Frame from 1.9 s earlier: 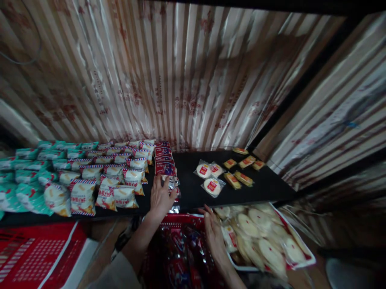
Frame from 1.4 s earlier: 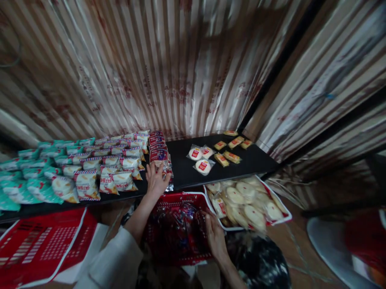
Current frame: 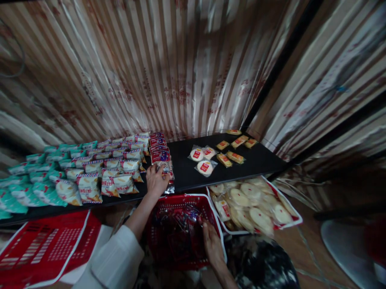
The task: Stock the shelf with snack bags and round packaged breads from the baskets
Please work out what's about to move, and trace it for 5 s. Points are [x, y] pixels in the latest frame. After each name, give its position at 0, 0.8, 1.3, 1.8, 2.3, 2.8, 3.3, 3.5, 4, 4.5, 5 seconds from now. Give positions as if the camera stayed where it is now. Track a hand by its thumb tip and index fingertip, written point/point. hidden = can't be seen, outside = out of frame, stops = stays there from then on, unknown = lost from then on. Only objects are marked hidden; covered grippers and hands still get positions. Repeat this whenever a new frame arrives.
red and silver snack pouch: hidden hidden hidden hidden [188, 231] [191, 239] [187, 209] [183, 202] [176, 177] [164, 146] [158, 140]
left hand: [167, 174]/[163, 165] [168, 174]/[166, 166] [166, 173]/[163, 164] [180, 227]/[187, 226] [179, 245]/[185, 237] [183, 243]/[183, 246] [178, 221]/[179, 221] [177, 213]/[179, 211] [170, 189]/[167, 179] unknown
right hand: [204, 223]/[200, 220] [203, 224]/[199, 222] [202, 224]/[198, 223] [192, 247]/[194, 247] unknown

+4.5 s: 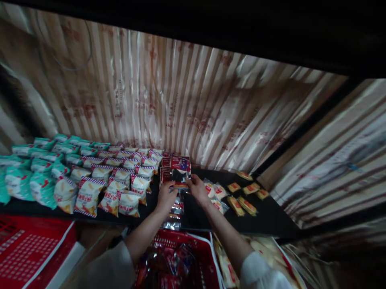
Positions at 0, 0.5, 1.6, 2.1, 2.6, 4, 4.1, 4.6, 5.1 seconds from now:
red and silver snack pouch: [180, 172] [172, 162] stops
red and silver snack pouch: hidden hidden hidden hidden hidden [179, 286] outside outside [198, 229]
right hand: [187, 177]/[186, 177] [178, 164]/[179, 164] [174, 162]/[176, 163] [177, 163]/[177, 162] [192, 195]/[189, 189] outside/[177, 288] outside outside/[203, 281] [209, 229]/[204, 223]

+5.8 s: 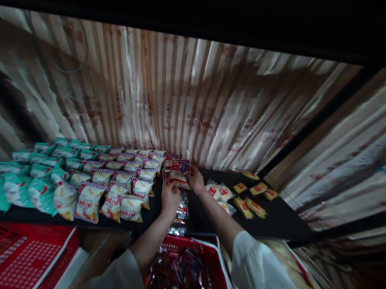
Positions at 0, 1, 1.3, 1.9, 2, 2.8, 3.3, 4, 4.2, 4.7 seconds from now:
red and silver snack pouch: [179, 173] [172, 169] [171, 169] [170, 171] [170, 171] [170, 175] [169, 173] [173, 176] stops
red and silver snack pouch: hidden hidden hidden hidden hidden hidden hidden hidden [189, 283] outside
left hand: [175, 188]/[179, 182] [172, 184]/[176, 178] [172, 185]/[176, 178] [181, 191]/[180, 182] [184, 195]/[179, 183] [182, 200]/[179, 187] [185, 199]/[181, 185] [191, 252]/[198, 249] outside outside
right hand: [187, 172]/[188, 167] [175, 165]/[176, 165] [168, 165]/[168, 162] [166, 167]/[167, 163] [165, 167]/[168, 163] [164, 170]/[167, 164] [166, 165]/[168, 160] [216, 219]/[211, 212] [199, 271]/[193, 270] outside

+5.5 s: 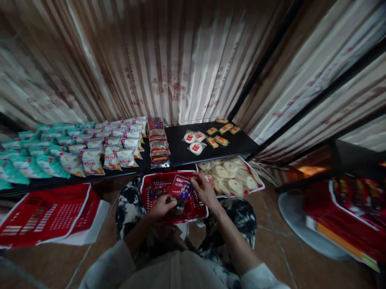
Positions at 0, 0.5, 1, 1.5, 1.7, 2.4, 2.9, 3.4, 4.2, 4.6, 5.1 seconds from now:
red and silver snack pouch: [179, 194] [184, 196] [188, 194] [177, 164] [171, 152] [159, 140] stops
left hand: [176, 202]/[175, 202] [186, 203]/[185, 201] [185, 200]/[185, 198] [171, 169]/[170, 164] [164, 161]/[160, 153] [157, 151]/[156, 145] [156, 153]/[155, 147] [157, 155]/[156, 148] [158, 156]/[157, 148] [153, 170]/[157, 166] [171, 215]/[174, 213]
right hand: [192, 179]/[191, 175] [194, 196]/[193, 196] unknown

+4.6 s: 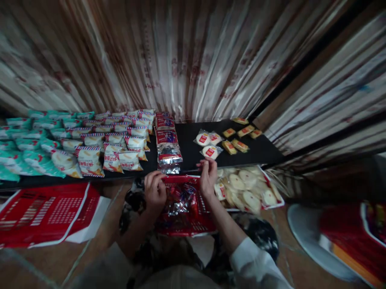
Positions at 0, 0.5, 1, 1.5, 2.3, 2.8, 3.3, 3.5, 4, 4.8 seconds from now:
red and silver snack pouch: hidden hidden [187, 193] [188, 200] [201, 220] [203, 210] [198, 173] [192, 156] [173, 122] [163, 117]
left hand: [161, 181]/[166, 176] [176, 227]/[179, 225] [171, 222]/[176, 220] [174, 212]/[176, 202] [194, 219]/[188, 219] [197, 207]/[192, 206] [193, 188]/[192, 181] [188, 170]/[184, 160] unknown

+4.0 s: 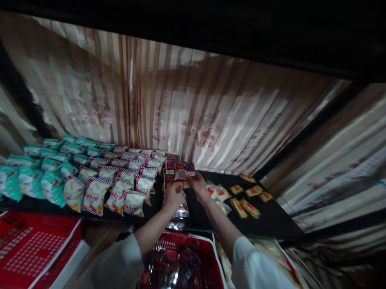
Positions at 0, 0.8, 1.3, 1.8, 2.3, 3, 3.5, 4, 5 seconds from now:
red and silver snack pouch: [183, 172] [174, 163] [172, 162] [172, 161] [173, 162] [174, 167] stops
red and silver snack pouch: hidden hidden hidden hidden hidden hidden [182, 272] [184, 275] outside
right hand: [187, 175]/[189, 171] [180, 165]/[178, 166] [178, 163]/[176, 165] [177, 163]/[176, 165] [180, 164]/[178, 163] [200, 233]/[196, 227] outside outside outside

